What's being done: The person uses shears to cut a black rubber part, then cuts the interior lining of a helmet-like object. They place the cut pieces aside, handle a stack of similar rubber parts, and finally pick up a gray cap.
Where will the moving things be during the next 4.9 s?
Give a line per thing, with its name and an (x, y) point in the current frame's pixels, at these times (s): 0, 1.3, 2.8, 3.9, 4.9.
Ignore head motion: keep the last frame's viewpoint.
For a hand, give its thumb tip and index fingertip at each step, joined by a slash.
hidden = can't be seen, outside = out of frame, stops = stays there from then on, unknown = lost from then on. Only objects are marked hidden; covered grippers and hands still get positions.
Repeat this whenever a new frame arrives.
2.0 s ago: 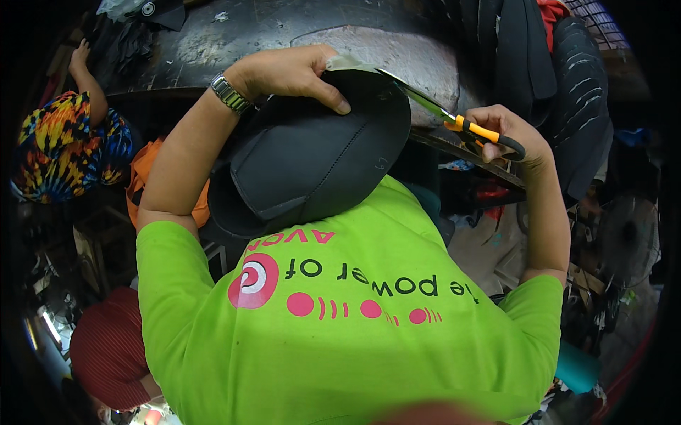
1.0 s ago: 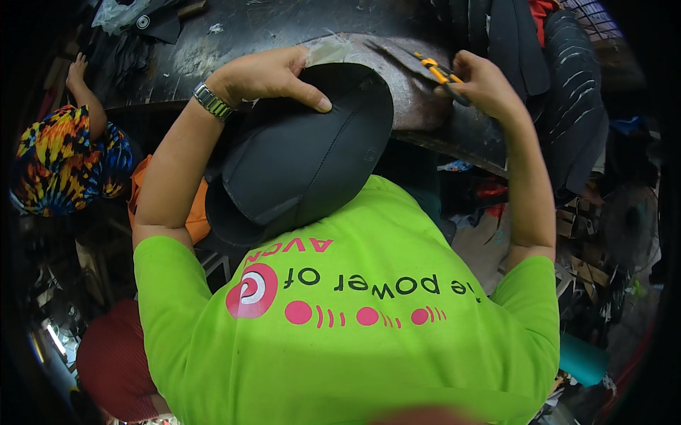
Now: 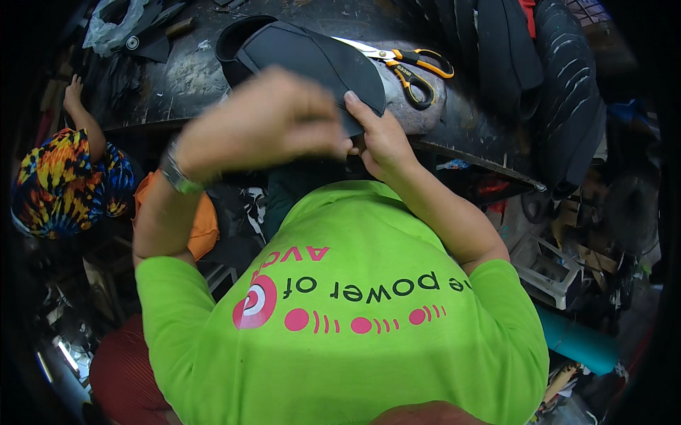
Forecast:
black shoe upper with white lining: (306, 66) (277, 98) (256, 99) (264, 106) (265, 113)
orange and black shears: (392, 57) (388, 55) (341, 123) (347, 119) (349, 131)
left hand: (335, 148)/(336, 111) (297, 145)/(296, 121) (288, 135)/(284, 120) (296, 151)/(293, 136) (288, 164)/(291, 152)
right hand: (351, 88)/(339, 99) (432, 75)/(433, 55) (357, 141)/(344, 164) (366, 140)/(361, 166) (367, 145)/(363, 172)

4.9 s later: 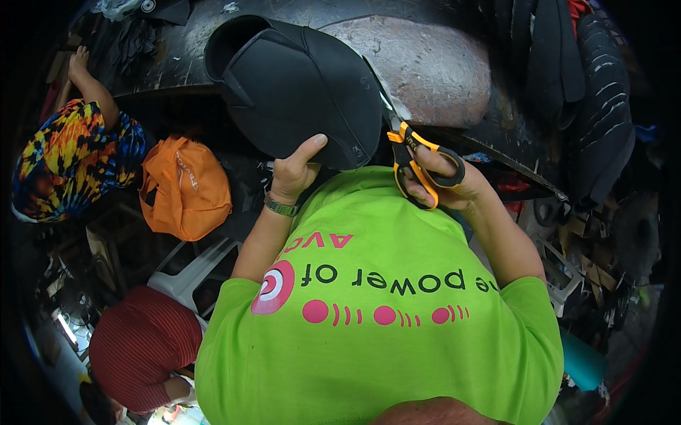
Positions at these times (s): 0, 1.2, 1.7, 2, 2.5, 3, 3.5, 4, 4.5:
black shoe upper with white lining: (300, 91) (284, 93) (295, 95) (299, 87) (293, 94) (268, 95) (268, 107) (263, 116) (321, 124)
orange and black shears: (400, 127) (379, 109) (380, 115) (391, 144) (397, 138) (392, 156) (387, 154) (386, 163) (389, 150)
left hand: (320, 146)/(326, 135) (281, 137)/(265, 118) (300, 65)/(268, 37) (277, 62)/(264, 41) (272, 106)/(257, 71) (265, 127)/(240, 94) (275, 143)/(245, 112) (274, 149)/(242, 120) (308, 144)/(294, 109)
right hand: (414, 142)/(403, 166) (393, 121)/(387, 139) (392, 131)/(383, 150) (394, 178)/(394, 171) (392, 186)/(391, 162) (397, 199)/(406, 162) (388, 200)/(402, 163) (387, 209)/(402, 179) (388, 195)/(399, 167)

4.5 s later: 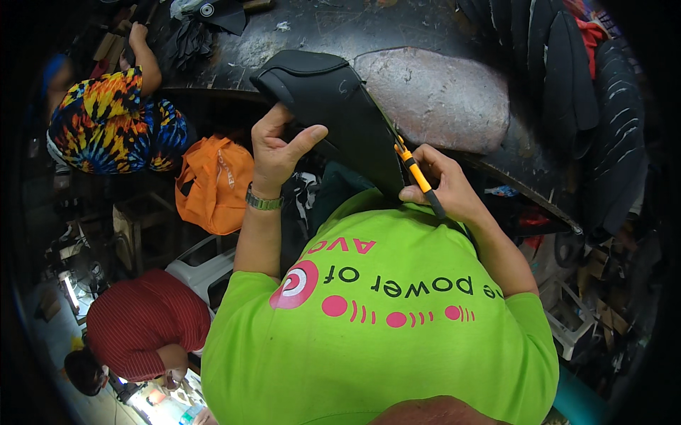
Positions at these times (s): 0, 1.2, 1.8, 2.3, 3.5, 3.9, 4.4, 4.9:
black shoe upper with white lining: (335, 112) (328, 41) (374, 67) (375, 76) (375, 85) (402, 120) (419, 116) (416, 116)
orange and black shears: (403, 152) (508, 107) (420, 135) (418, 137) (462, 122) (506, 155) (516, 167) (512, 154)
left hand: (321, 130)/(312, 97) (335, 96)/(328, 63) (284, 46)/(273, 29) (357, 43)/(361, 14) (333, 125)/(344, 105) (431, 100)/(430, 74) (416, 107)/(422, 61) (414, 109)/(418, 67)
right hand: (397, 195)/(412, 173) (470, 135)/(474, 124) (424, 153)/(420, 169) (423, 151)/(418, 167) (455, 143)/(457, 162) (488, 181)/(505, 187) (507, 199)/(531, 198) (504, 184)/(529, 175)

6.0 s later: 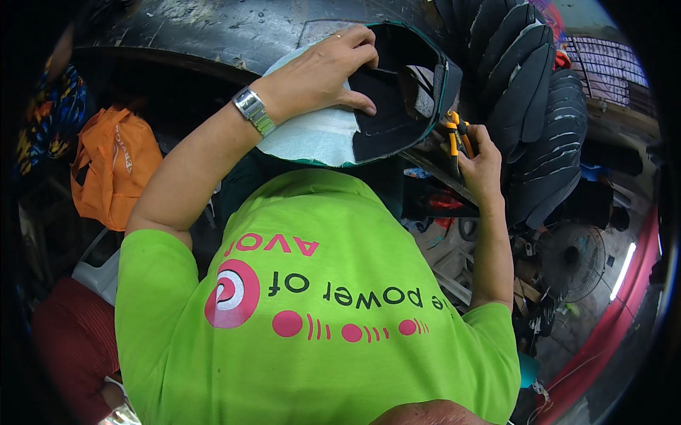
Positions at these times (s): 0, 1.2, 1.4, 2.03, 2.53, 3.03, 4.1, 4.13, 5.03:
orange and black shears: (452, 122) (436, 141) (437, 139) (437, 139) (439, 131) (429, 123) (450, 140) (450, 139) (457, 141)
left hand: (368, 107)/(369, 63) (368, 97)/(362, 76) (367, 99)/(361, 77) (366, 101)/(362, 79) (364, 99)/(362, 79) (365, 97)/(363, 78) (377, 81)/(374, 77) stops
right hand: (451, 147)/(465, 132) (434, 158)/(427, 158) (441, 152)/(429, 158) (440, 156)/(429, 159) (436, 143)/(428, 150) (430, 141)/(425, 147) (457, 156)/(469, 138) (455, 156)/(469, 139) (476, 160)/(481, 143)

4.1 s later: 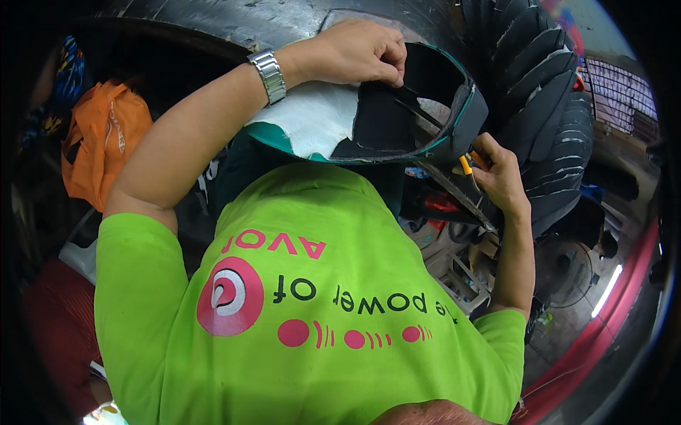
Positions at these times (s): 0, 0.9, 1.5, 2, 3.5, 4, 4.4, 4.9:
orange and black shears: (460, 149) (467, 152) (466, 152) (464, 146) (445, 131) (439, 133) (441, 132) (474, 169)
left hand: (397, 82)/(393, 77) (398, 82)/(394, 78) (397, 82)/(391, 75) (402, 85)/(396, 79) (396, 69)/(385, 64) stops
right hand: (463, 167)/(478, 151) (484, 173)/(491, 157) (479, 173)/(487, 154) (480, 163)/(481, 136) (469, 168)/(474, 148) (456, 167)/(467, 149) (467, 171)/(472, 151) (479, 195)/(491, 187)

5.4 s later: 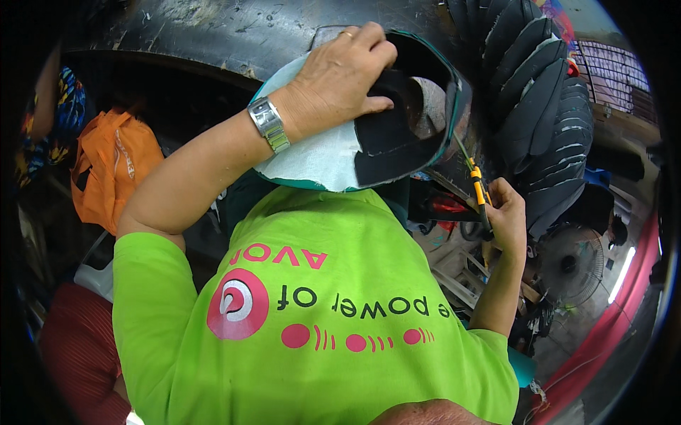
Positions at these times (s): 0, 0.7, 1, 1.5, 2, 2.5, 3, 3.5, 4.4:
black shoe upper with white lining: (364, 119) (339, 126) (335, 105) (338, 107) (341, 109) (338, 110) (347, 112) stops
orange and black shears: (473, 170) (489, 56) (425, 105) (448, 128) (456, 136) (445, 136) (464, 137) (447, 117) (464, 90)
left hand: (386, 98)/(385, 61) (357, 93)/(366, 89) (364, 84)/(376, 79) (369, 81)/(374, 73) (374, 85)/(376, 76) (381, 88)/(377, 80) (384, 91)/(379, 84) (387, 90)/(383, 84) (400, 59)/(396, 58)
right hand: (473, 198)/(492, 200) (465, 91)/(477, 90) (413, 142)/(431, 140) (463, 165)/(474, 151) (492, 173)/(498, 154) (477, 175)/(482, 153) (497, 176)/(502, 152) (485, 148)/(487, 129) (440, 118)/(448, 118)

